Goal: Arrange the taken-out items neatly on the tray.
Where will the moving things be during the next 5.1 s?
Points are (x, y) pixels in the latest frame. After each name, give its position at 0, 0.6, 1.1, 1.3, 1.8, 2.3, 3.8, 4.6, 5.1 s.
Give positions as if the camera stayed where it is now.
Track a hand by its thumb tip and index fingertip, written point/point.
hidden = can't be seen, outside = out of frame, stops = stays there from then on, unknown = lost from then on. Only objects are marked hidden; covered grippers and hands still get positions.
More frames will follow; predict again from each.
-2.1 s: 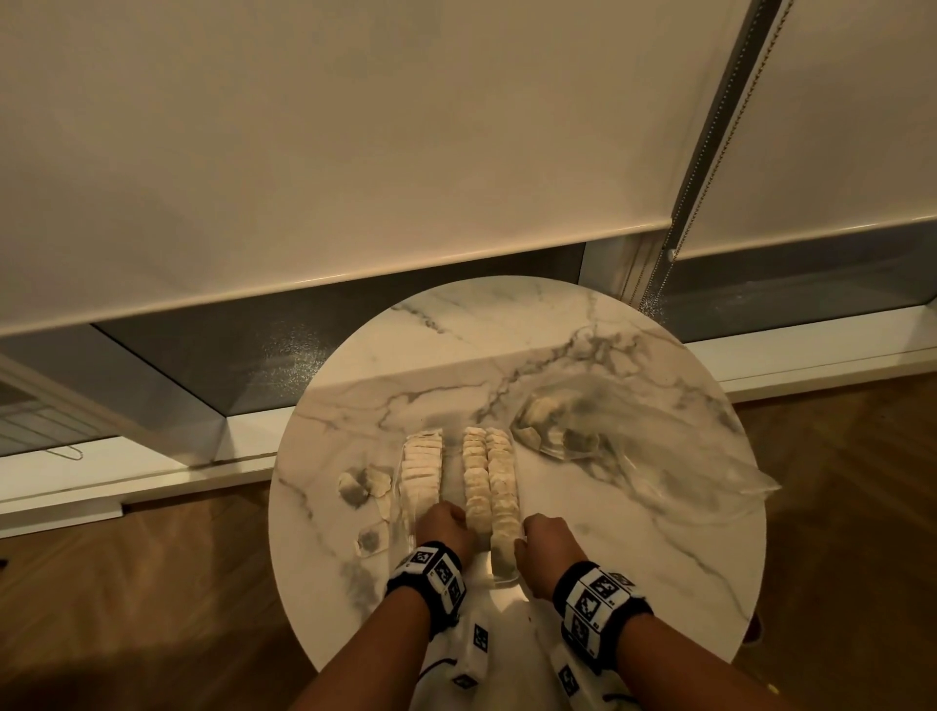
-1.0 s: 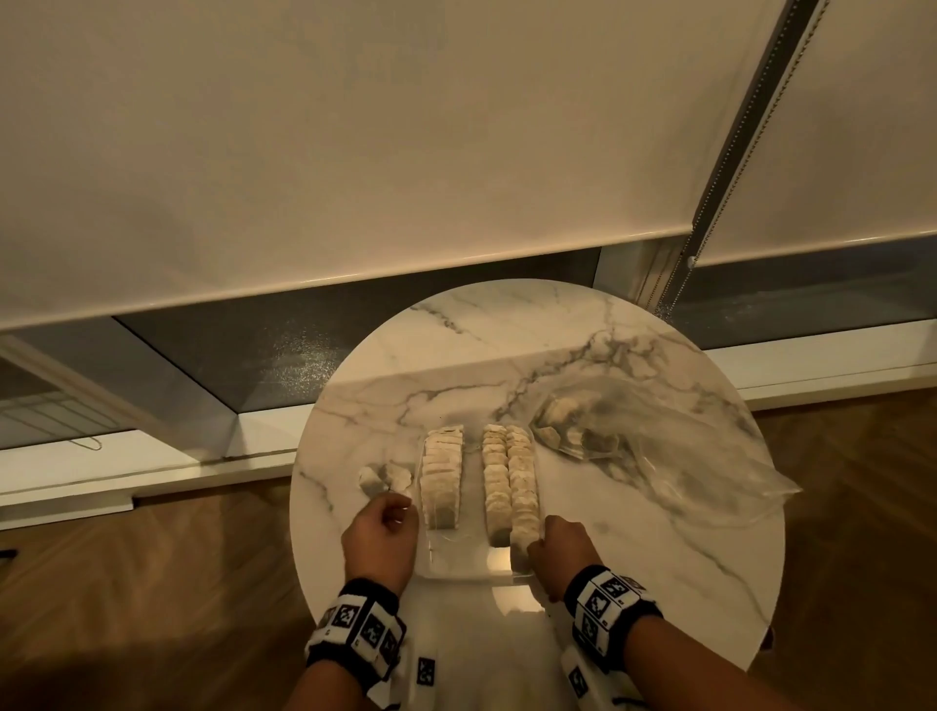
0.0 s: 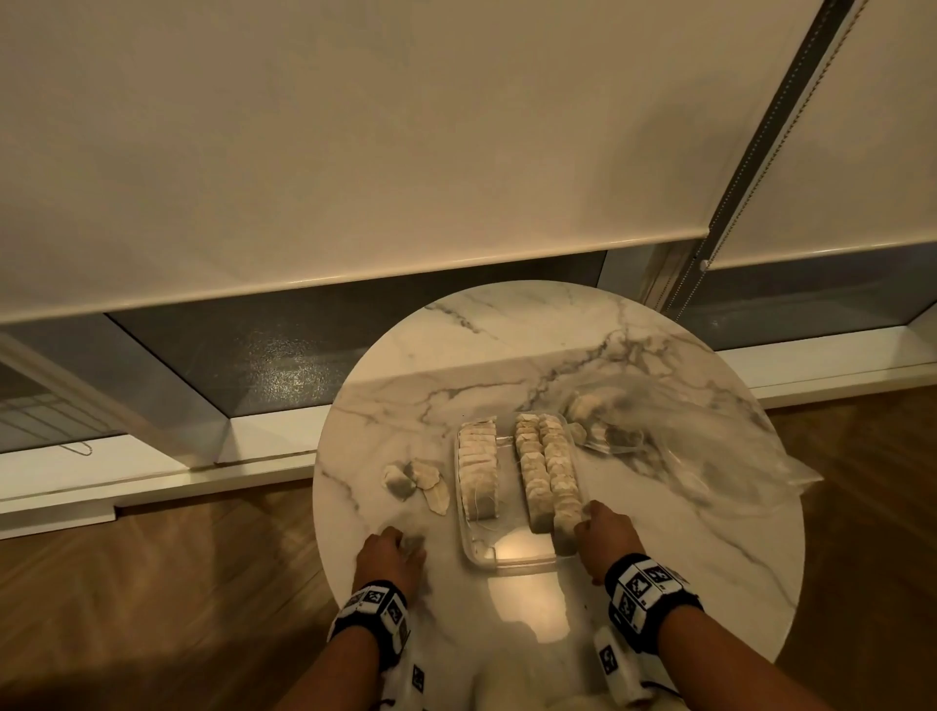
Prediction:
white tea bag: (410, 544) (434, 507) (476, 499) (481, 503) (491, 503) (505, 495) (575, 467) (552, 508) (540, 508)
left hand: (423, 548)/(405, 545) (443, 528)/(439, 524) (477, 519)/(470, 500) (466, 504)/(459, 490) (495, 508)/(495, 489) (514, 501)/(513, 495) (493, 490)/(515, 492) (554, 516)/(560, 518) (529, 507)/(529, 512)
right hand: (585, 525)/(585, 520) (560, 473)/(574, 470) (495, 495)/(496, 493) (502, 502)/(506, 502) (498, 504)/(491, 499) (513, 490)/(516, 491) (585, 467)/(583, 471) (556, 508)/(561, 513) (582, 518)/(590, 507)

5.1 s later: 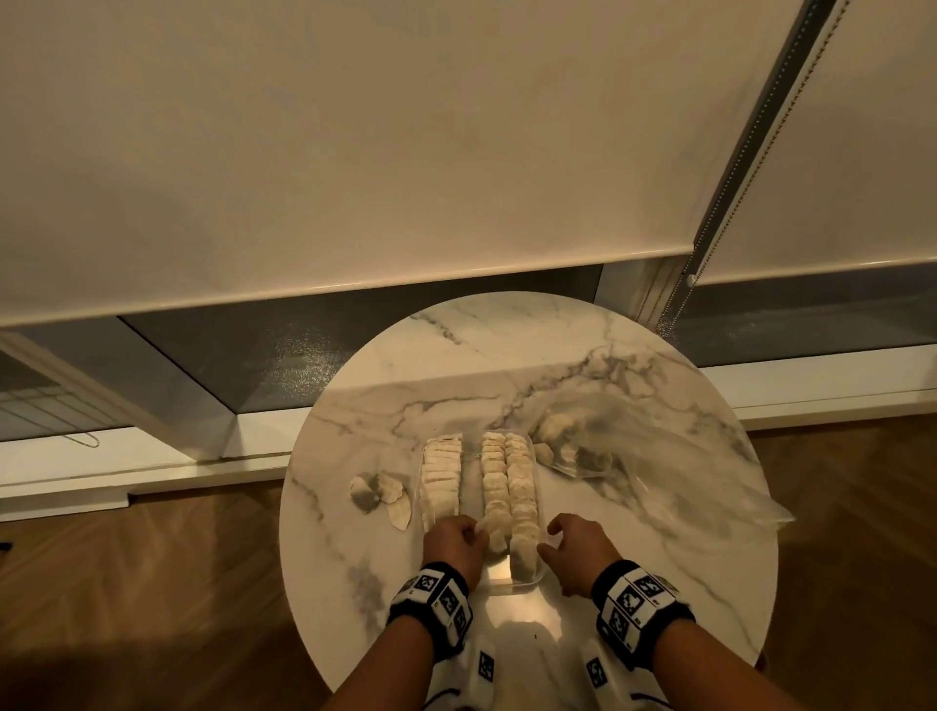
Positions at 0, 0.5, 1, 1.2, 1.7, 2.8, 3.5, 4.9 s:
white tea bag: (398, 512) (398, 512) (398, 512) (398, 512) (398, 512) (391, 512) (394, 522) (424, 530)
left hand: (482, 529)/(483, 534) (491, 537)/(484, 540) (497, 535)/(483, 526) (498, 532)/(487, 526) (495, 534)/(479, 520) (402, 516)/(384, 532) (399, 536)/(385, 534) (424, 534)/(426, 517)
right hand: (535, 544)/(548, 532) (541, 545)/(544, 545) (540, 545)/(544, 544) (541, 546)/(544, 548) (533, 549)/(545, 547) (537, 561)/(544, 556) (533, 562)/(540, 552) (423, 530)/(426, 545)

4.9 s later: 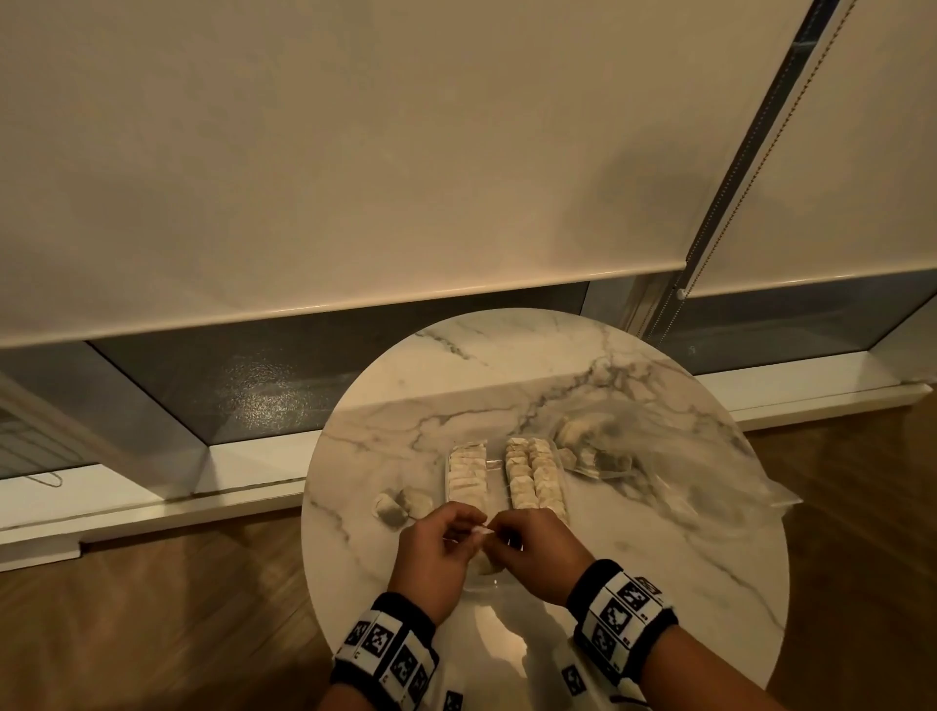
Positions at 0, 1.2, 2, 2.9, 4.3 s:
white tea bag: (482, 534) (572, 558) (524, 547) (527, 558) (527, 557)
left hand: (482, 538)/(488, 519) (583, 566)/(588, 550) (523, 548)/(524, 549) (531, 550)/(509, 540) (522, 469)/(517, 489)
right hand: (482, 534)/(484, 549) (576, 559)/(589, 570) (568, 590)/(579, 514) (568, 565)/(563, 527) (581, 566)/(568, 528)

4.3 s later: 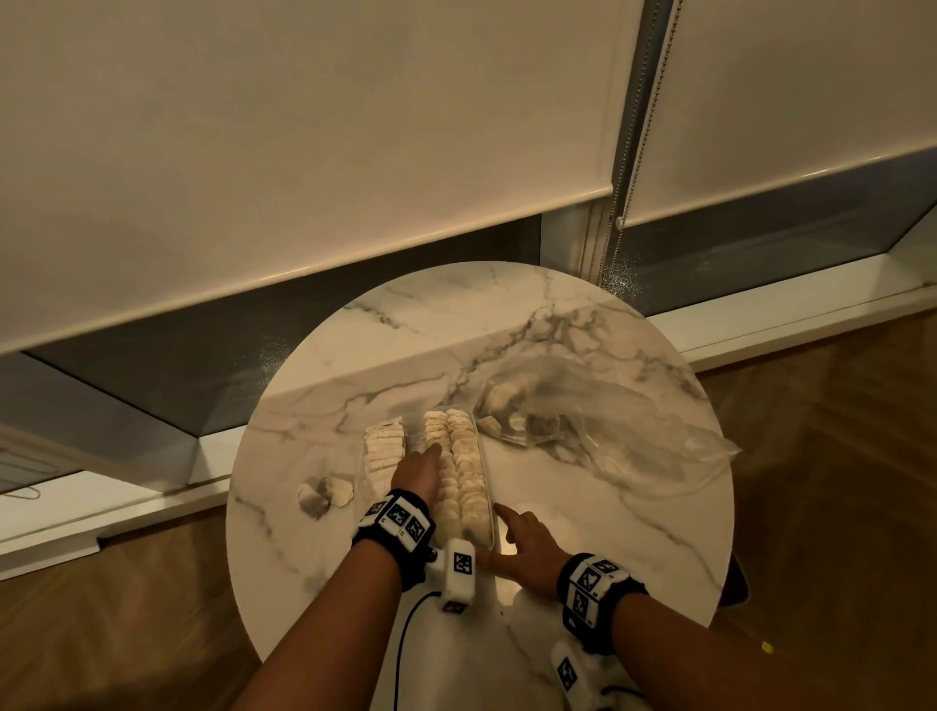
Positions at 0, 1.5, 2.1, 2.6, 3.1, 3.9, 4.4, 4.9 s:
white tea bag: (313, 497) (318, 497) (359, 513) (409, 533) (444, 541) (446, 529) (417, 551) (424, 530)
left hand: (439, 445)/(441, 464) (324, 504)/(314, 487) (312, 547)/(311, 549) (385, 546)/(389, 535) (433, 543)/(425, 525) (362, 555)/(365, 547) (412, 552)/(413, 525) (409, 523)/(413, 522)
right hand: (473, 551)/(492, 501) (468, 550)/(493, 499) (468, 552)/(495, 500) (466, 504)/(459, 518) (460, 527)/(455, 539) (448, 524)/(453, 526) (431, 539)/(419, 542) (484, 523)/(492, 499)

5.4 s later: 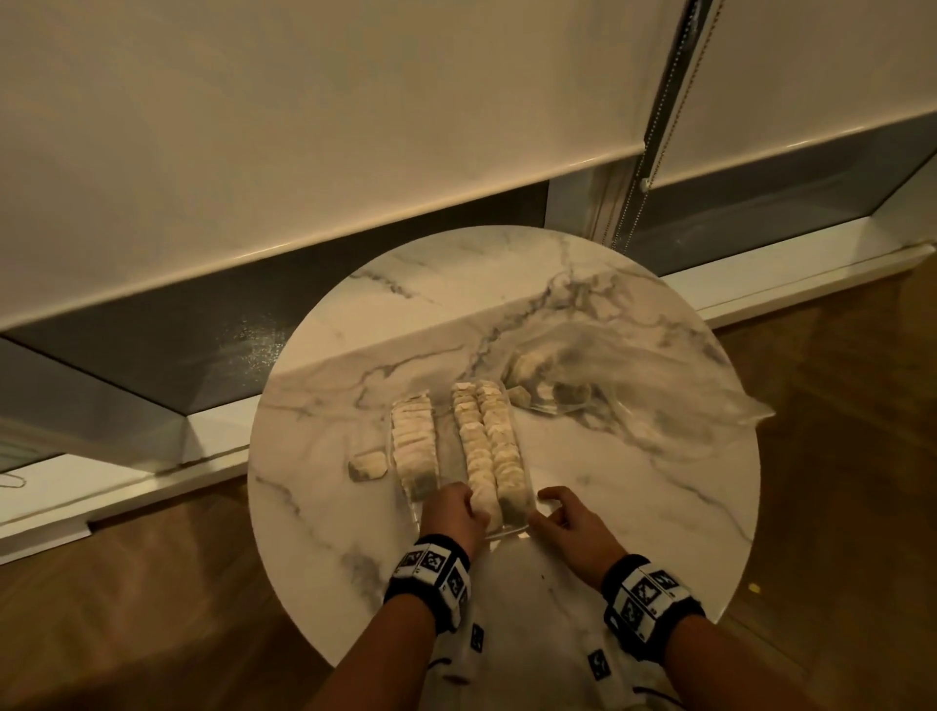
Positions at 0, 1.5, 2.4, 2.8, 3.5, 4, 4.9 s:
white tea bag: (367, 465) (367, 465) (361, 505) (358, 527) (423, 496) (405, 514) (445, 483)
left hand: (485, 511)/(476, 507) (456, 473)/(452, 465) (368, 515)/(363, 503) (350, 532)/(351, 537) (411, 506)/(404, 500) (423, 509)/(409, 492) (380, 521)/(373, 511)
right hand: (528, 509)/(536, 497) (531, 496)/(533, 514) (537, 477)/(539, 522) (542, 476)/(539, 518) (444, 476)/(447, 477) (421, 501)/(429, 502) (454, 468)/(456, 474)

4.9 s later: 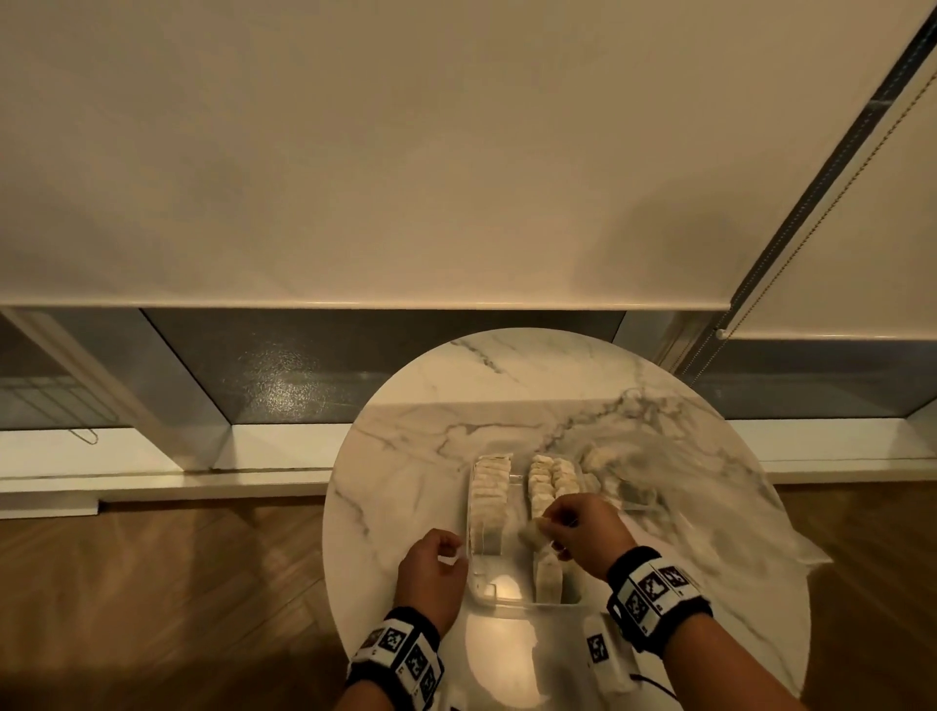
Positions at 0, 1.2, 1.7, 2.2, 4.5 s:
white tea bag: (534, 535) (522, 476) stops
left hand: (464, 556)/(461, 545) (472, 561)/(464, 537) (471, 563)/(464, 538) (470, 555)/(460, 536) (734, 458)/(746, 446)
right hand: (543, 525)/(544, 530) (524, 461)/(523, 463) (518, 466)/(520, 470) (544, 506)/(538, 496) (758, 484)/(733, 467)

